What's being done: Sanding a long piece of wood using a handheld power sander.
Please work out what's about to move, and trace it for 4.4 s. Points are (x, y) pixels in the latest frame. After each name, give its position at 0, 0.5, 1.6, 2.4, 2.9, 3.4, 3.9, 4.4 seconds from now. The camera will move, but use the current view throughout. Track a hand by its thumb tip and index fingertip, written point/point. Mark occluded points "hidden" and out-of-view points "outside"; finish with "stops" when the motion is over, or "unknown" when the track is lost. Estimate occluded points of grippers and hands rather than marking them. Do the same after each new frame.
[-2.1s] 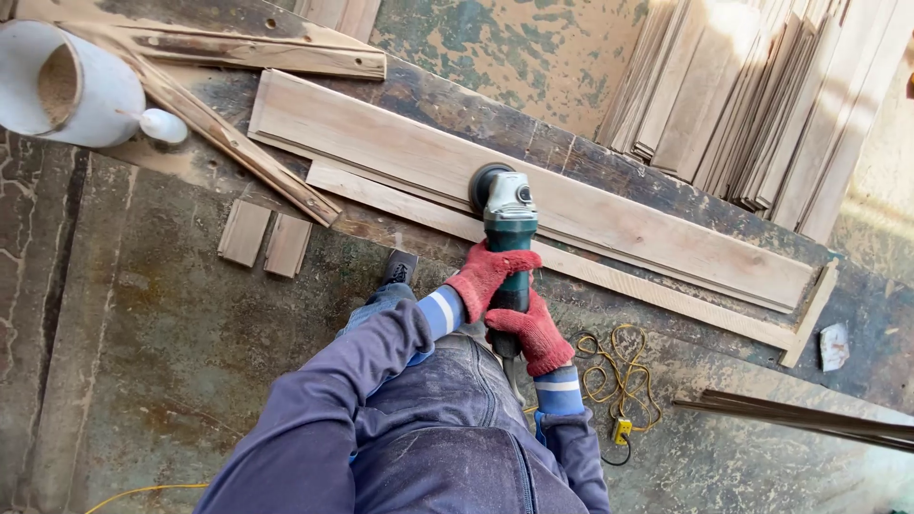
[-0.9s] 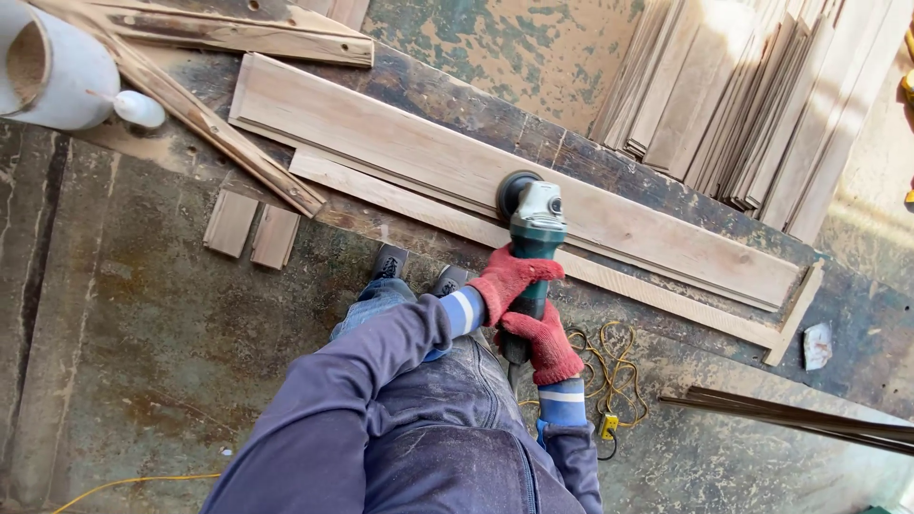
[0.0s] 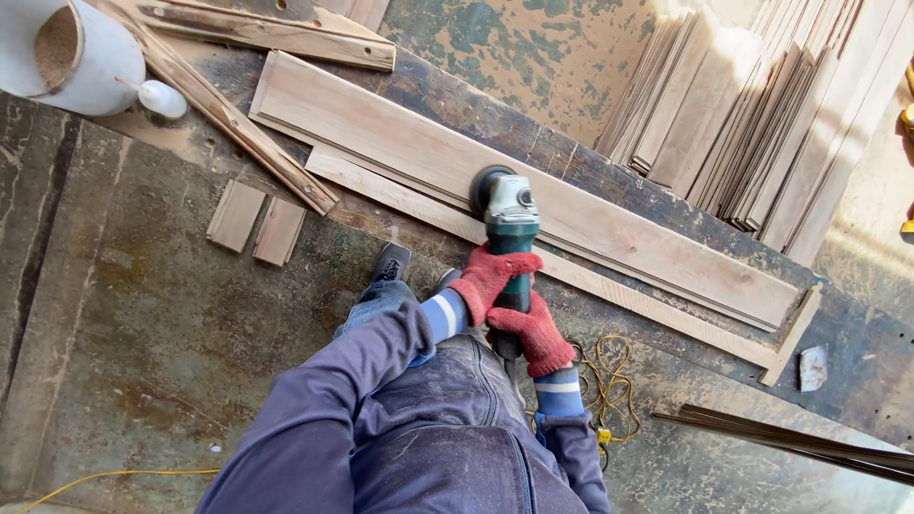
teal and silver handheld power sander: (510, 243) (529, 236) (510, 242) (479, 228) (548, 239) (507, 218) (583, 240) (600, 247)
left hand: (531, 254)/(521, 253) (553, 252)/(537, 243) (524, 248)/(527, 254) (508, 240)/(493, 234) (568, 255)/(552, 242) (535, 232)/(519, 224) (608, 260)/(587, 247) (627, 271)/(604, 259)
right hand: (483, 314)/(496, 300) (502, 305)/(515, 291) (490, 314)/(502, 292) (463, 303)/(475, 285) (509, 303)/(519, 288) (488, 287)/(498, 271) (550, 303)/(557, 294) (555, 309)/(560, 297)

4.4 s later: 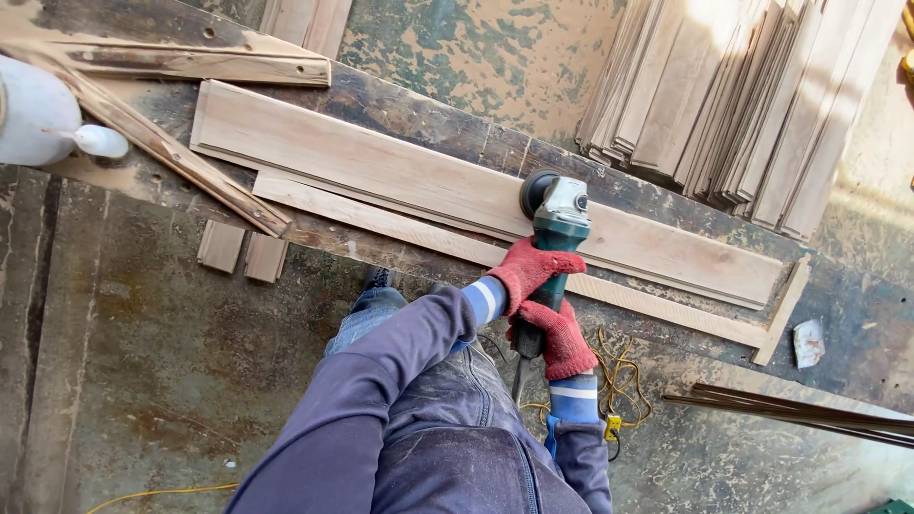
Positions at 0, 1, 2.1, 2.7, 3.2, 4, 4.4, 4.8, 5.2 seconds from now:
teal and silver handheld power sander: (557, 244) (524, 239) (377, 204) (563, 249) (483, 222) (590, 255) (544, 251) (410, 236) (527, 264)
left hand: (584, 267)/(564, 255) (548, 254)/(532, 241) (423, 205)/(409, 206) (587, 274)/(571, 257) (508, 237)/(495, 223) (603, 277)/(588, 257) (564, 277)/(550, 261) (457, 249)/(438, 237) (547, 288)/(533, 267)
right hand: (515, 311)/(523, 298) (497, 307)/(506, 295) (377, 284)/(393, 267) (524, 317)/(531, 308) (455, 298)/(463, 284) (542, 314)/(543, 306) (502, 317)/(511, 306) (404, 308)/(420, 290) (482, 330)/(496, 316)

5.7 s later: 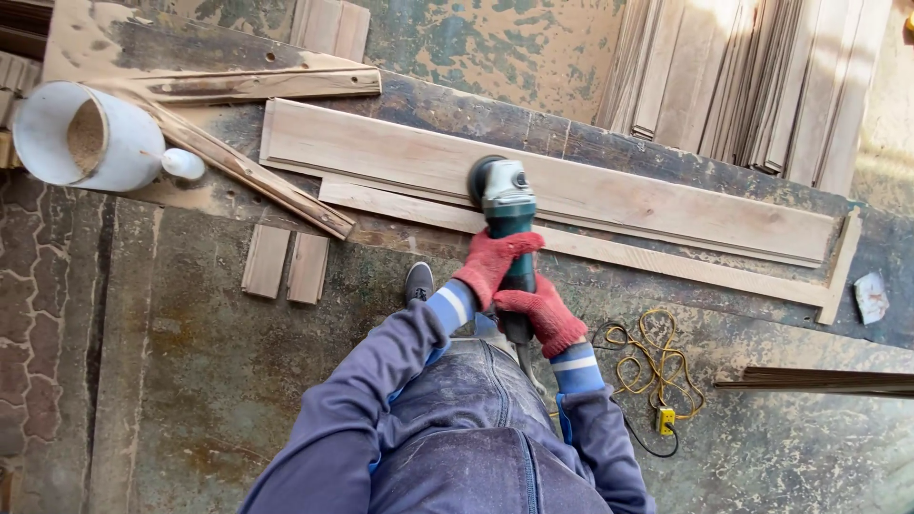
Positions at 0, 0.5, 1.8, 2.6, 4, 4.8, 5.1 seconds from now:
teal and silver handheld power sander: (510, 230) (470, 198) (587, 233) (657, 226) (610, 225) (472, 217) (592, 228)
left hand: (536, 236)/(522, 231) (503, 206)/(484, 203) (614, 249)/(592, 235) (682, 246)/(660, 231) (639, 246)/(616, 232) (518, 219)/(494, 217) (615, 246)/(594, 231)
right hand: (493, 299)/(502, 286) (464, 270)/(476, 255) (569, 302)/(576, 289) (624, 291)/(625, 280) (570, 286)/(574, 277) (478, 288)/(487, 267) (566, 296)/(573, 283)

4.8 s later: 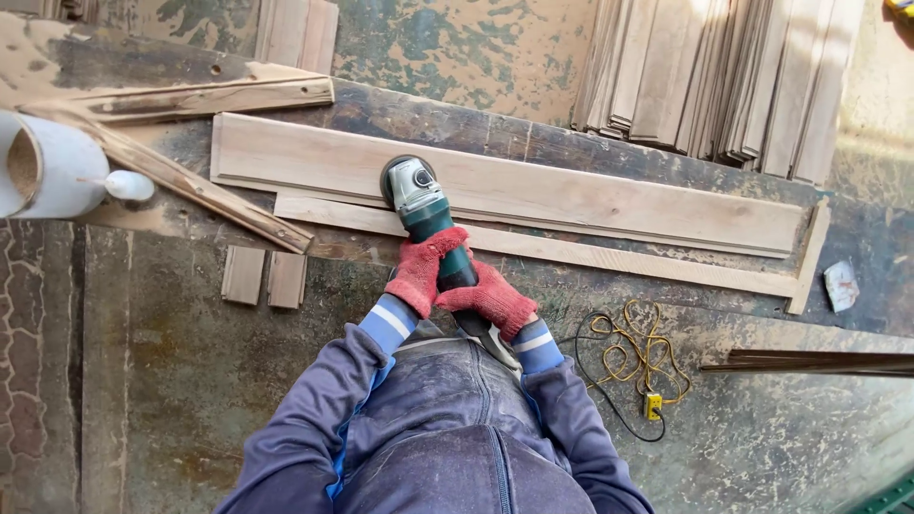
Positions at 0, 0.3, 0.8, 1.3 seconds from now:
teal and silver handheld power sander: (431, 230) (553, 235) (537, 216) (657, 243)
left hand: (477, 229)/(456, 227) (577, 253)/(557, 236) (575, 229)/(550, 222) (688, 267)/(662, 247)
right hand: (437, 302)/(448, 279) (528, 305)/(536, 291) (530, 286)/(537, 274) (620, 306)/(622, 295)

